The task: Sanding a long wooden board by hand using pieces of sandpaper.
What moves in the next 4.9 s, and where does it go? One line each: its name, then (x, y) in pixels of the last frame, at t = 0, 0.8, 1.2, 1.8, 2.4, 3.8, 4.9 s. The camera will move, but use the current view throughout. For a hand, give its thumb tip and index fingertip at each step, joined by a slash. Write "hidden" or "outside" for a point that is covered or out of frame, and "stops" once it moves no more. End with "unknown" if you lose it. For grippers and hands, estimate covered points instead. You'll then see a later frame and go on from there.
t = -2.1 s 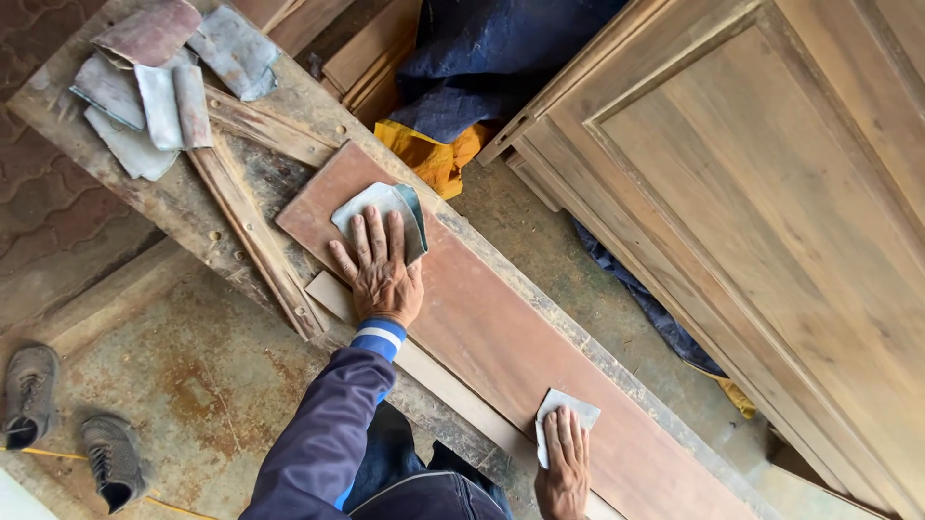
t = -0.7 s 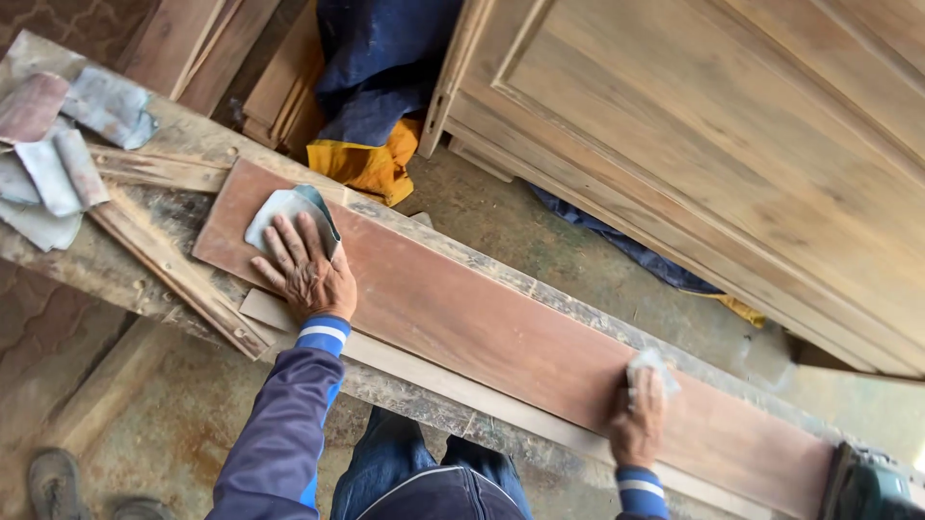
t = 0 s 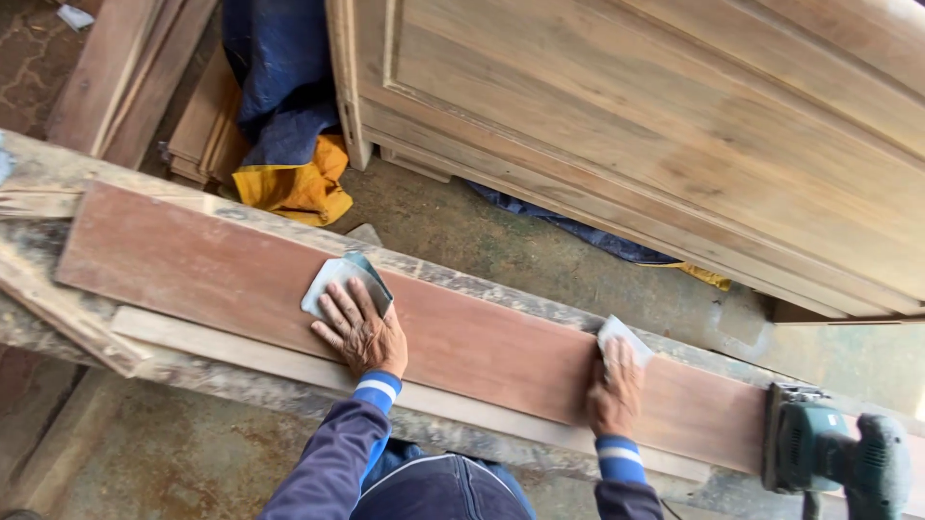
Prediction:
folded grey-green sandpaper pad: (347, 287) (355, 290) (357, 292) (358, 295) (359, 296) (358, 292) (254, 297)
light grey sandpaper square: (623, 345) (602, 357) (540, 334) (557, 354) (566, 346) (684, 373) (441, 301)
left hand: (388, 306)/(351, 279) (400, 309)/(361, 281) (402, 309)/(365, 283) (401, 313)/(364, 286) (398, 313)/(363, 287) (396, 303)/(357, 282) (301, 305)/(256, 281)
right hand: (595, 369)/(603, 340) (593, 395)/(587, 354) (539, 375)/(524, 332) (561, 392)/(541, 346) (574, 381)/(568, 339) (675, 408)/(678, 366) (444, 334)/(428, 305)

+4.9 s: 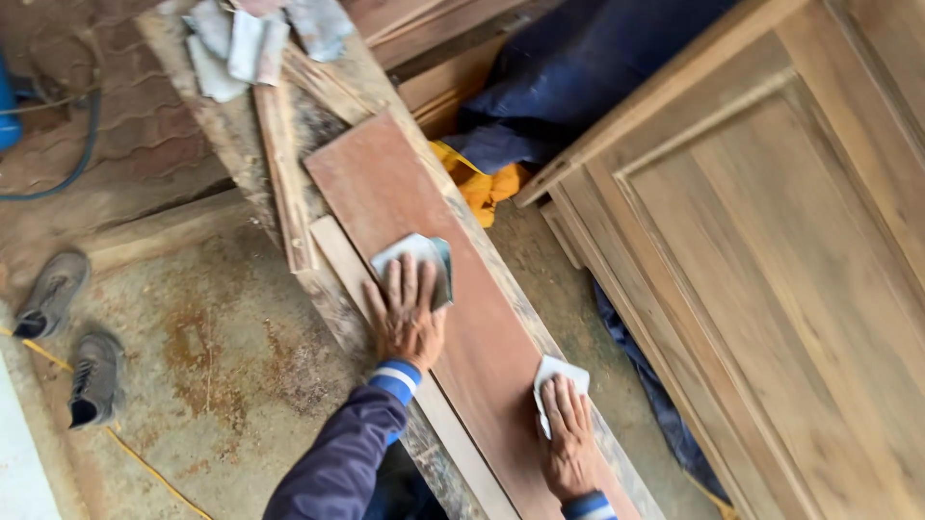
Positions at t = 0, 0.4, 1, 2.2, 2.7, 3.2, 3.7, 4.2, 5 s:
folded grey-green sandpaper pad: (413, 269) (417, 280) (417, 283) (454, 289) (454, 283) (465, 280) (556, 421) (593, 474) (588, 468)
light grey sandpaper square: (561, 390) (449, 232) (547, 385) outside (481, 426) (551, 511) outside outside outside
left hand: (443, 303)/(426, 259) (441, 312)/(421, 267) (448, 319)/(428, 277) (463, 335)/(472, 295) (461, 331)/(468, 288) (463, 328)/(474, 284) (526, 458)/(563, 439) (551, 501)/(603, 495) (549, 495)/(596, 488)
right hand: (540, 420)/(547, 385) (448, 265)/(433, 231) (540, 420)/(535, 379) outside (450, 468)/(470, 412) (509, 519)/(554, 493) outside outside outside

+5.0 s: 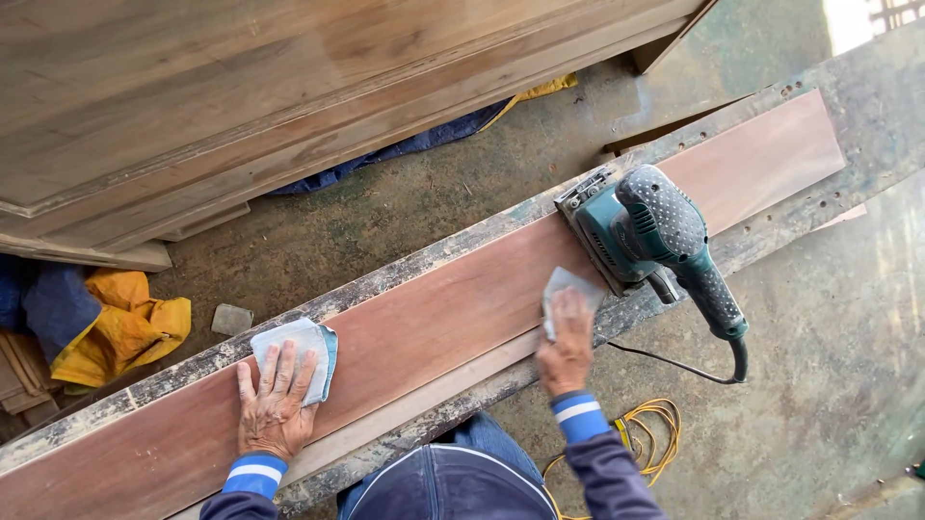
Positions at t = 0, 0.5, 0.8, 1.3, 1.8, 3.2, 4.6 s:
folded grey-green sandpaper pad: (295, 357) (294, 359) (290, 360) (303, 340) (403, 306) (428, 317) (653, 269)
light grey sandpaper square: (571, 299) (574, 287) (405, 354) (517, 308) (517, 308) (517, 308) (690, 239)
teal electric sander: (633, 225) (633, 225) (633, 225) (633, 225) (633, 225) (584, 224) (882, 132)
left hand: (319, 397)/(314, 353) (317, 399)/(313, 354) (314, 397)/(308, 356) (330, 378)/(320, 339) (421, 340)/(412, 304) (442, 341)/(447, 308) (665, 298)/(671, 259)
right hand: (548, 322)/(558, 290) (550, 307)/(556, 279) (416, 378)/(395, 336) (493, 429)/(520, 394) outside (639, 267)/(630, 247) (703, 288)/(701, 232)

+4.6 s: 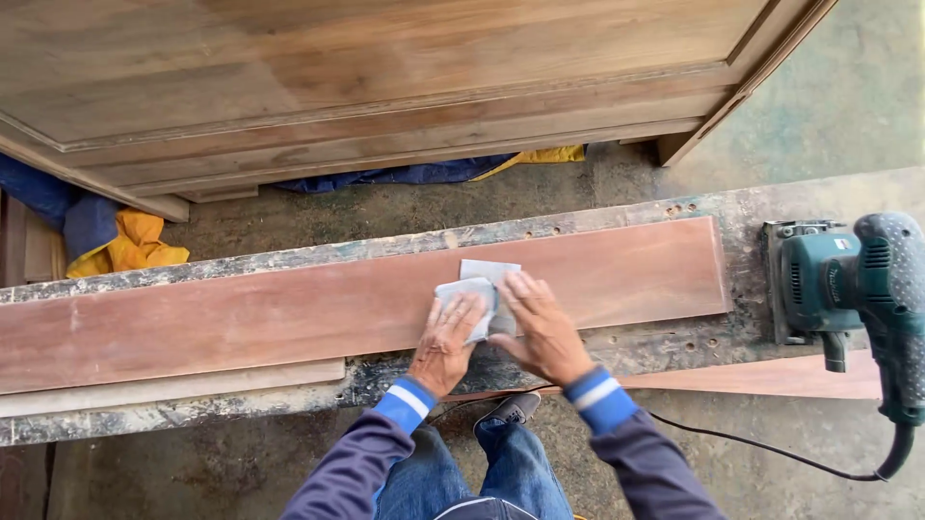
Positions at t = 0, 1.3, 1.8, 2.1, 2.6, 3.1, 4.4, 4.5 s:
folded grey-green sandpaper pad: (464, 308) (310, 251) (307, 251) (305, 248) stops
light grey sandpaper square: (493, 286) (473, 207) (548, 186) (456, 254) (588, 252) (662, 216) (677, 187) (651, 218)
left hand: (471, 340)/(483, 303) (340, 279)/(323, 237) (337, 280)/(322, 237) (338, 277)/(320, 235) (333, 273)/(316, 233) stops
right hand: (490, 340)/(502, 282) (452, 238)/(462, 207) (555, 211)/(572, 185) (432, 287)/(450, 254) (571, 273)/(580, 267) (638, 241)/(656, 222) (653, 208)/(674, 192) (629, 236)/(652, 222)

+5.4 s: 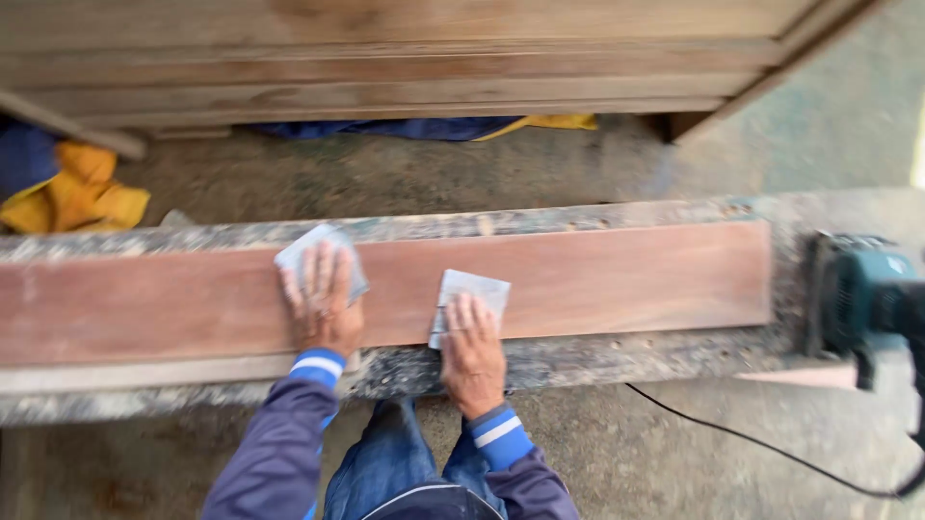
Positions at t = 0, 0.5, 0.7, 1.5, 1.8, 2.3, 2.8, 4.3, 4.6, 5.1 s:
folded grey-green sandpaper pad: (321, 264) (322, 278) (254, 274) (148, 285) (293, 285) (249, 324) (403, 294) (135, 307) (41, 319) (40, 314)
light grey sandpaper square: (471, 306) (595, 280) (375, 320) (318, 314) (585, 270) (617, 266) (614, 262) (603, 264) (287, 299) (373, 262)
left hand: (358, 292)/(345, 251) (359, 305)/(330, 260) (305, 300)/(273, 258) (205, 301)/(164, 263) (343, 297)/(306, 271) (304, 330)/(257, 301) (424, 321)/(417, 280) (167, 285)/(106, 297) (106, 308)/(48, 291) (102, 307)/(43, 287)
right hand: (445, 338)/(450, 303) (575, 292)/(585, 269) (370, 351)/(351, 323) (312, 343)/(298, 318) (568, 280)/(572, 262) (597, 273)/(609, 256) (591, 270)/(604, 248) (584, 266)/(594, 255) (286, 331)/(261, 300) (355, 273)/(353, 244)

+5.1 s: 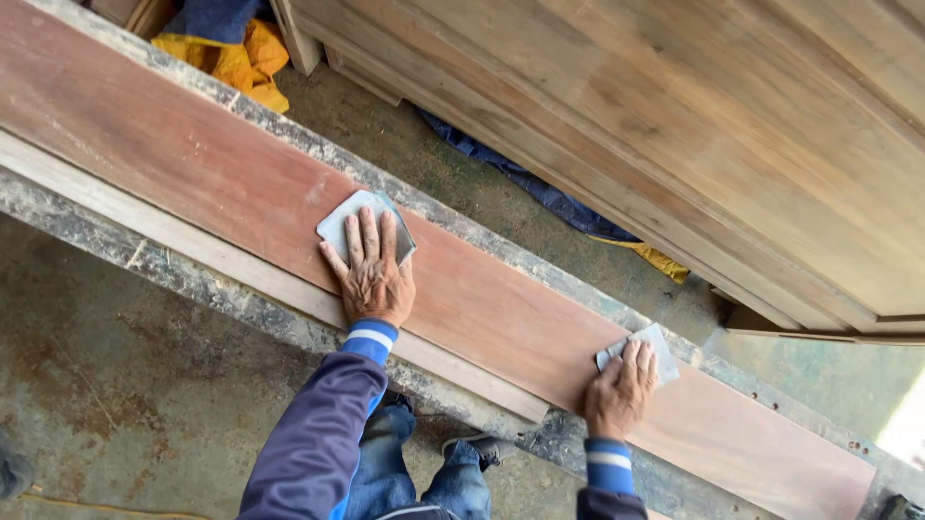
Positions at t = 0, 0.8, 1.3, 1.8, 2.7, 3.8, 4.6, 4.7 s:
folded grey-green sandpaper pad: (366, 230) (365, 228) (453, 260) (626, 336) (637, 340) (658, 361) (507, 324) (432, 299)
light grey sandpaper square: (639, 357) (543, 322) (764, 489) (809, 476) (888, 487) outside (625, 393) (584, 379)
left hand: (409, 254)/(385, 212) (411, 251)/(384, 210) (489, 294)/(476, 250) (643, 379)/(651, 335) (648, 384)/(660, 342) (676, 405)/(691, 365) (542, 361)/(535, 316) (477, 325)/(456, 283)
right hand: (609, 352)/(627, 330) (520, 343)/(526, 309) (743, 487)/(760, 473) (775, 474)/(798, 454) (861, 480)/(885, 469) (745, 468)/(754, 442) (594, 407)/(608, 380) (552, 395)/(565, 364)

